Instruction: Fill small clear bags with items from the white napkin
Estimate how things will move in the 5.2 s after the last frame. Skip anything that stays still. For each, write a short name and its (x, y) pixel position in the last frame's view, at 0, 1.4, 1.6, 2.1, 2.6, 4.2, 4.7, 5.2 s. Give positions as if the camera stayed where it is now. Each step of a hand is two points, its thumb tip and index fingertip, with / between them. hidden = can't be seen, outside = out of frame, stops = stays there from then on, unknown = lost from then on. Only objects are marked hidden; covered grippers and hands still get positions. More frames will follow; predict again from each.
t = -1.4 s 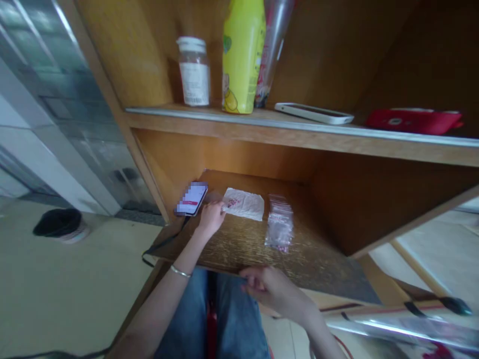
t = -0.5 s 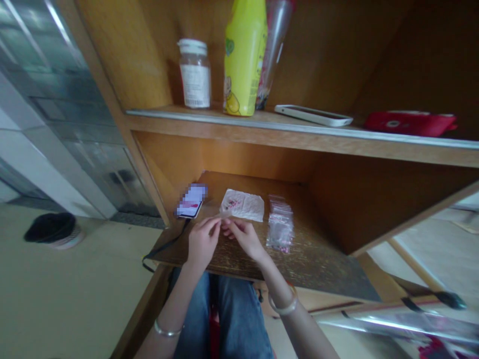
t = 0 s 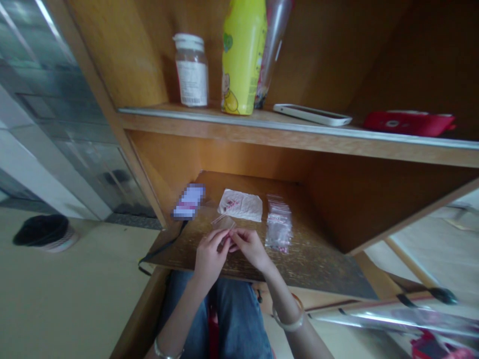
small clear zip bag: (224, 224) (239, 232) (236, 231) (233, 240) (213, 213) stops
left hand: (227, 238)/(231, 231) (231, 243)/(234, 243) (232, 245)/(236, 246) (238, 253)/(238, 225) (226, 216)/(207, 200) (223, 218)/(210, 203) stops
right hand: (229, 232)/(227, 240) (241, 241)/(238, 240) (241, 245)/(231, 239) (236, 246)/(231, 233) (242, 204)/(241, 200) (238, 199)/(237, 199) (220, 197)/(218, 196) (230, 206)/(228, 204)

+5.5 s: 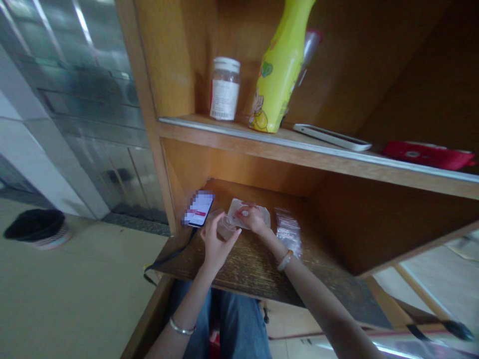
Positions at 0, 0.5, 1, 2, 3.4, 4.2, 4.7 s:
right hand: (238, 213)/(237, 214) (234, 214)/(231, 213) (241, 216)/(239, 215) (237, 220)/(234, 216) (233, 214)/(231, 213) (237, 214)/(236, 213) (234, 230)/(235, 223)

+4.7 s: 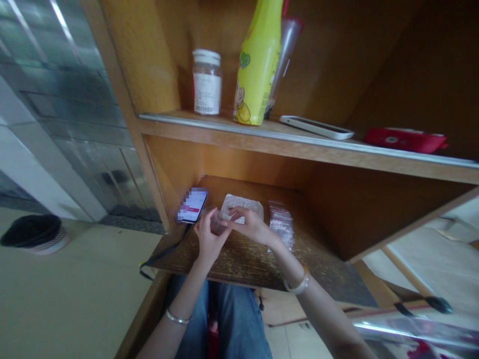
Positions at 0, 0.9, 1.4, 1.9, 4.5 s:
small clear zip bag: (219, 223) (242, 238) (253, 247) (267, 250) (284, 245)
left hand: (229, 224)/(217, 209) (233, 227)/(232, 227) (244, 235)/(243, 236) (259, 239)/(258, 240) unknown
right hand: (225, 223)/(227, 217) (254, 229)/(251, 231) (260, 236)/(257, 237) (267, 242)/(263, 243) (300, 208)/(296, 206)

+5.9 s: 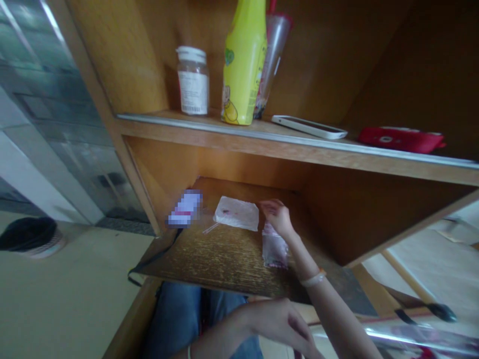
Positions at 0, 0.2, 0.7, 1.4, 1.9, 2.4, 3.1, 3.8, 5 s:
small clear zip bag: (207, 222) (207, 222) (210, 217) (218, 240) (216, 239) (219, 244) (219, 238) (215, 243) (207, 229)
left hand: (324, 347)/(314, 355) (270, 274)/(267, 282) (208, 228)/(206, 225) (215, 231)/(219, 230) (212, 229)/(215, 232) (216, 234)/(219, 239) (212, 235)/(215, 232) (220, 253)/(222, 225) (218, 227)/(208, 214)
right hand: (264, 208)/(260, 206) (229, 224)/(221, 220) (218, 223)/(213, 228) (218, 232)/(215, 235) (217, 235)/(215, 241) (219, 235)/(217, 241) (220, 239)/(216, 236) (222, 247)/(215, 232) (233, 208)/(233, 208)

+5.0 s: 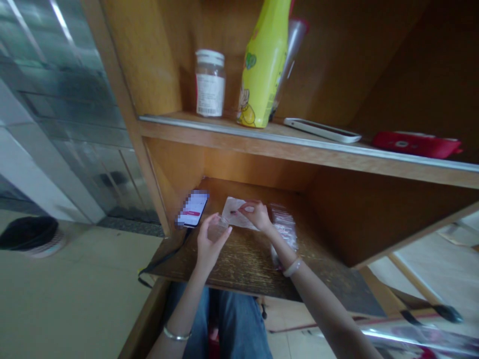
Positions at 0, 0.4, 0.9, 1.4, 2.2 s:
right hand: (240, 209)/(240, 208) (230, 206)/(229, 207) (236, 212)/(238, 212) (229, 211)/(227, 211) unknown

